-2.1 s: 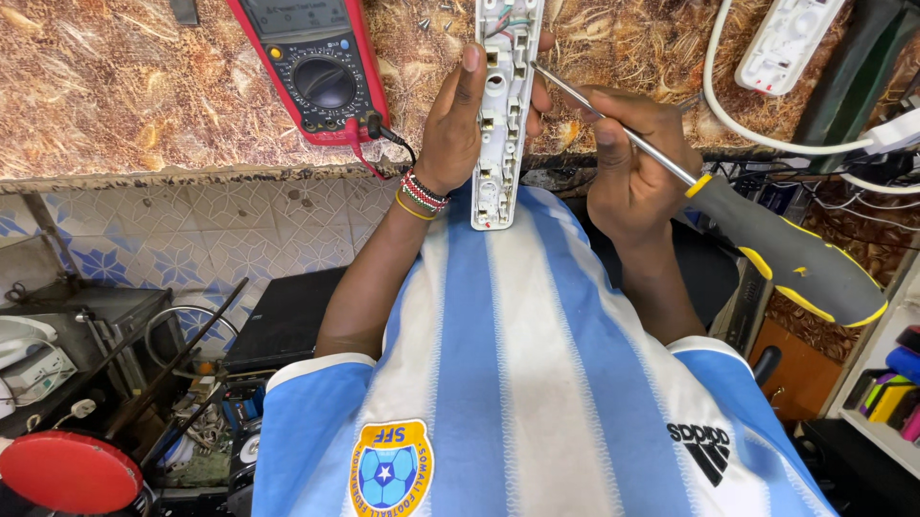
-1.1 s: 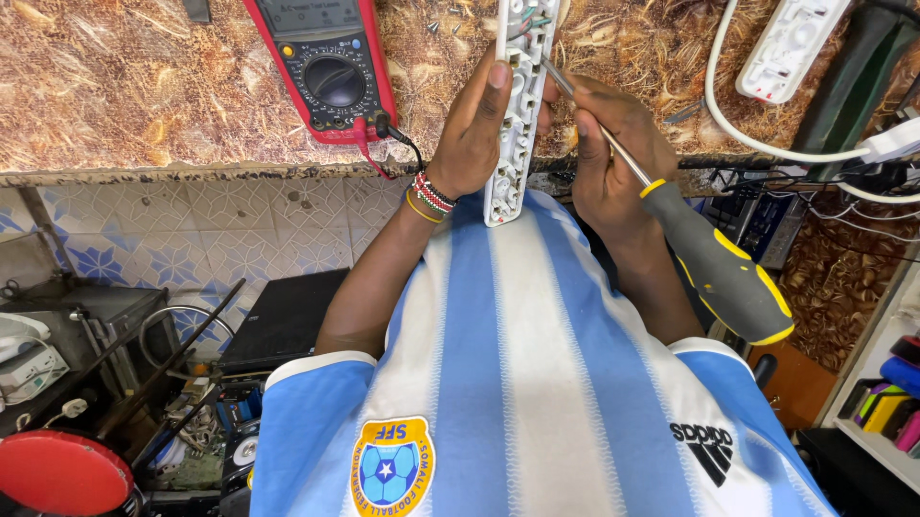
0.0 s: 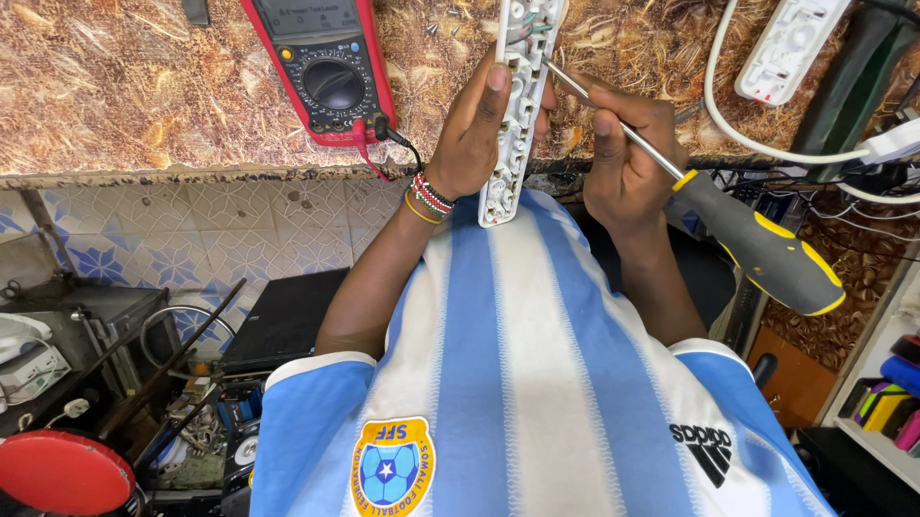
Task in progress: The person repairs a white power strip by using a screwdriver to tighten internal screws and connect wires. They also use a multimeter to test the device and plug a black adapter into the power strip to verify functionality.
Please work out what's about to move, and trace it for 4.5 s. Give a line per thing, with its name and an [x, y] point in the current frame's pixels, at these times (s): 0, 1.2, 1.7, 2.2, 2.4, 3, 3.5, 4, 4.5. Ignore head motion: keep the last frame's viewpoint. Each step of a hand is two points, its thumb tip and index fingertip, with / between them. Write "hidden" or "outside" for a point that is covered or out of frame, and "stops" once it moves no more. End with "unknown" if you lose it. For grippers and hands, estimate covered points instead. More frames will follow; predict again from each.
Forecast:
gray and yellow screwdriver: [696, 190] [755, 167] [761, 160] [758, 161] [757, 158] [733, 176] [740, 164] [723, 175] [709, 218]
left hand: [501, 73]/[547, 90] [512, 84]/[549, 64] [515, 86]/[552, 57] [515, 84]/[552, 55] [517, 85]/[554, 58] [515, 79]/[554, 56] [515, 83]/[552, 59] [514, 79]/[555, 68] [502, 64]/[549, 61]
right hand: [606, 119]/[600, 94] [645, 103]/[636, 80] [651, 100]/[639, 80] [646, 101]/[636, 81] [643, 97]/[636, 80] [633, 104]/[626, 84] [629, 94]/[619, 71] [624, 100]/[620, 80] [615, 142]/[607, 122]

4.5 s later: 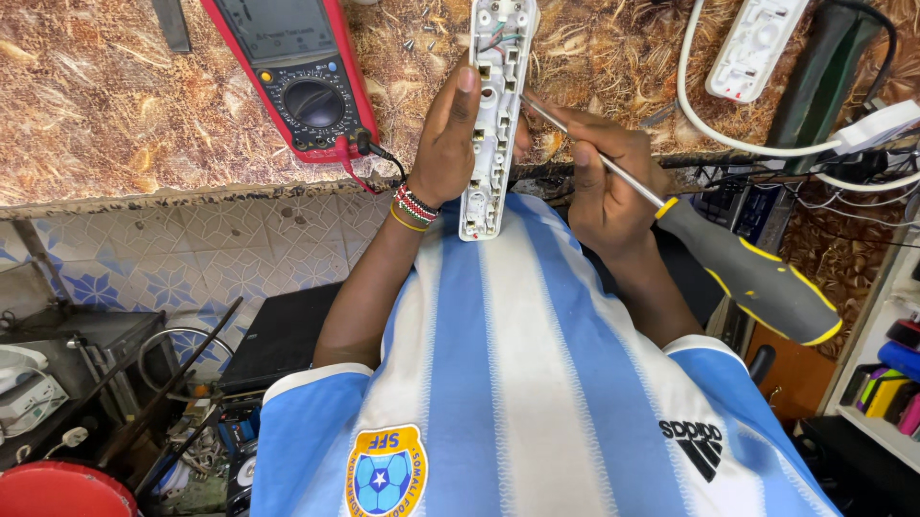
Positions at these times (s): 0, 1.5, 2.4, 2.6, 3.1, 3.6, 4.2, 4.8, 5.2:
gray and yellow screwdriver: [678, 217] [632, 222] [673, 209] [675, 196] [681, 190] [680, 202] [673, 204] [666, 201] [666, 201]
left hand: [471, 79]/[519, 73] [490, 79]/[519, 65] [478, 80]/[516, 55] [480, 79]/[517, 59] [480, 80]/[517, 64] [482, 83]/[520, 69] [492, 87]/[521, 65] [479, 88]/[515, 67] [475, 86]/[517, 76]
right hand: [584, 148]/[576, 129] [561, 143]/[557, 126] [578, 151]/[564, 126] [576, 145]/[559, 123] [578, 145]/[553, 121] [579, 152]/[565, 133] [573, 149]/[568, 131] [581, 145]/[567, 129] [578, 143]/[559, 129]

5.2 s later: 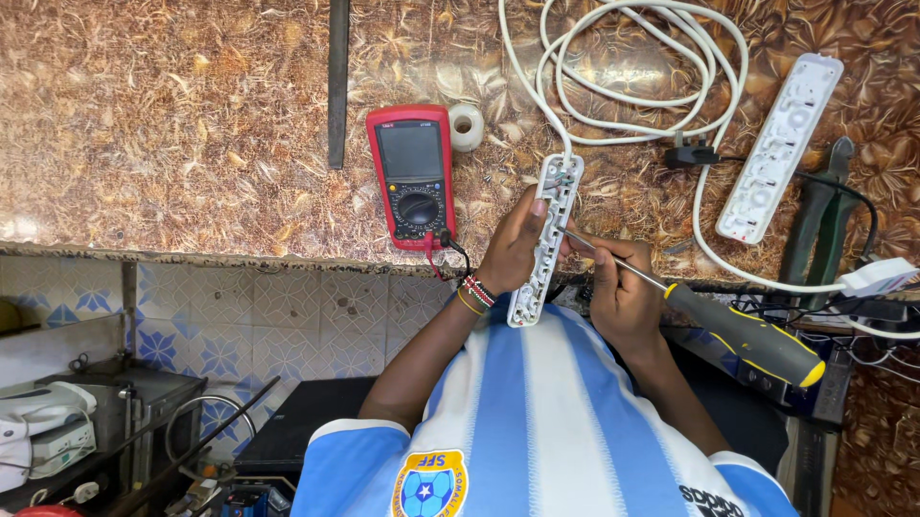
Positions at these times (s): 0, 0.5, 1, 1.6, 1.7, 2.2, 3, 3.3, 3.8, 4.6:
gray and yellow screwdriver: [683, 299] [681, 299] [680, 299] [683, 300] [692, 304] [680, 320] [673, 316] [670, 317] [670, 320] [676, 313]
left hand: [538, 203]/[568, 201] [537, 202]/[568, 204] [537, 204]/[565, 197] [538, 205]/[564, 188] [537, 203]/[565, 186] [531, 202]/[562, 183] [533, 201]/[563, 182] [534, 200]/[564, 181] [542, 195]/[568, 189] [547, 201]/[569, 192]
right hand: [612, 248]/[598, 238] [608, 249]/[597, 238] [608, 248]/[597, 238] [614, 246]/[602, 236] [621, 254]/[609, 244] [609, 262]/[602, 251] [605, 260]/[598, 249] [603, 259]/[597, 247] [598, 265]/[596, 252] [603, 259]/[601, 245]

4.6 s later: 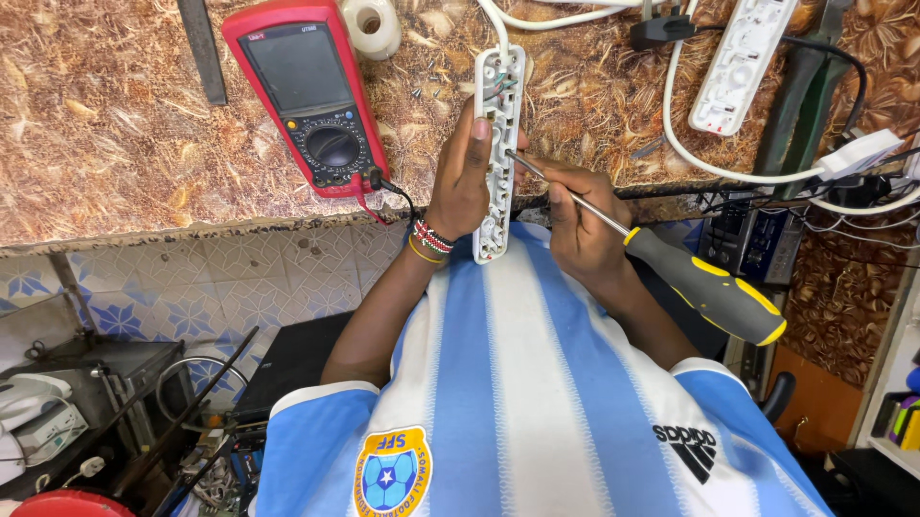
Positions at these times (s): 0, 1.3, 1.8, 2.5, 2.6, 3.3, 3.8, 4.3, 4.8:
gray and yellow screwdriver: [643, 244] [578, 275] [672, 255] [662, 238] [658, 235] [664, 213] [623, 227] [698, 277] [708, 220]
right hand: [558, 190]/[555, 171] [524, 194]/[518, 180] [575, 192]/[565, 171] [567, 171]/[561, 145] [565, 168]/[559, 146] [580, 145]/[567, 129] [551, 140]/[542, 129] [574, 166]/[570, 143] [583, 173]/[564, 165]

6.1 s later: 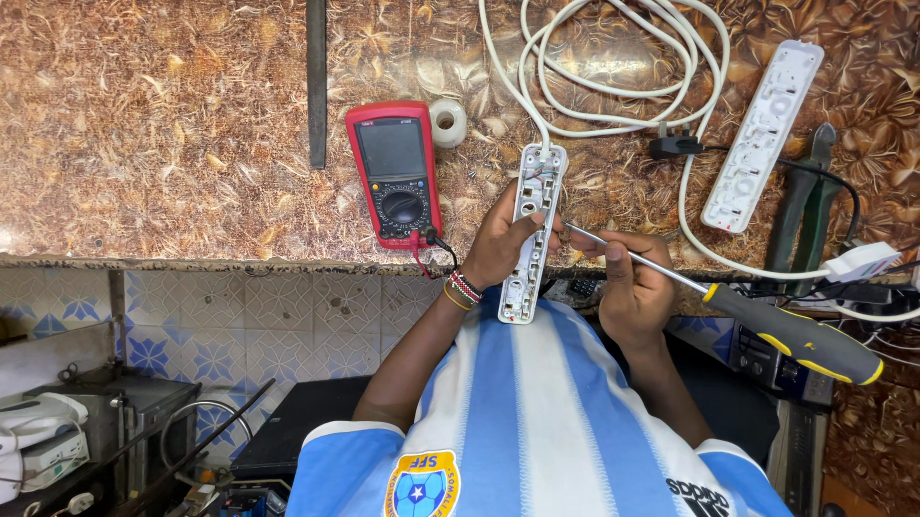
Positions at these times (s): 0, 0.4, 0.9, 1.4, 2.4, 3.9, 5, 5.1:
opened white power strip with cord: [532, 233] [534, 234] [534, 230] [531, 226] [526, 230] [538, 231] [556, 223] [553, 222]
gray and yellow screwdriver: [723, 299] [718, 295] [718, 294] [682, 298] [651, 178] [582, 144] stops
black plug with cable: [674, 146] [674, 146] [674, 146] [674, 146] [674, 146] [686, 141] [654, 187] [658, 200]
left hand: [539, 217]/[549, 190] [541, 217]/[552, 189] [542, 220]/[551, 183] [532, 220]/[549, 183] [538, 218]/[552, 202] [549, 222]/[535, 167] [577, 206]/[566, 180] [574, 208]/[567, 177]
right hand: [612, 244]/[600, 236] [611, 245]/[600, 236] [616, 241]/[601, 231] [595, 240]/[592, 232] [620, 230]/[606, 227] [659, 149]/[699, 118] [628, 198]/[656, 161] [630, 210]/[655, 168]

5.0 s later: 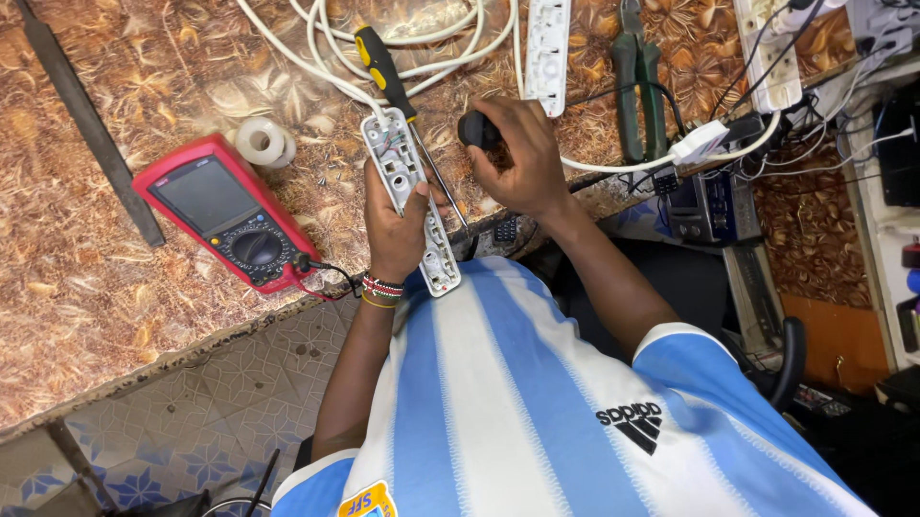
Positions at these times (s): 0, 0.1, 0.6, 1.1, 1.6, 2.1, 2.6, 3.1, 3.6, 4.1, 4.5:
black plug with cable: [480, 131] [488, 142] [448, 149] [424, 166] [418, 167] [420, 160] [420, 161] [448, 117] [454, 123] stops
white power strip cover: [548, 40] [548, 40] [548, 40] [548, 40] [548, 40] [548, 40] [548, 40] [548, 40] [545, 28] [534, 23] outside
left hand: [423, 179]/[406, 156] [423, 182]/[406, 153] [432, 194]/[402, 146] [417, 190]/[409, 145] [429, 169]/[420, 164] [418, 172]/[413, 136] [388, 165]/[410, 139] [372, 173]/[394, 146] [383, 175]/[404, 154] [376, 178]/[392, 147] [378, 177]/[393, 149]
right hand: [472, 148]/[478, 102] [477, 160]/[479, 110] [450, 173]/[448, 121] [428, 192]/[415, 137] [431, 183]/[416, 142] [436, 175]/[418, 131] [428, 181]/[413, 135] [450, 133]/[448, 86] [546, 51]/outside [537, 47]/[561, 3] [581, 3]/outside

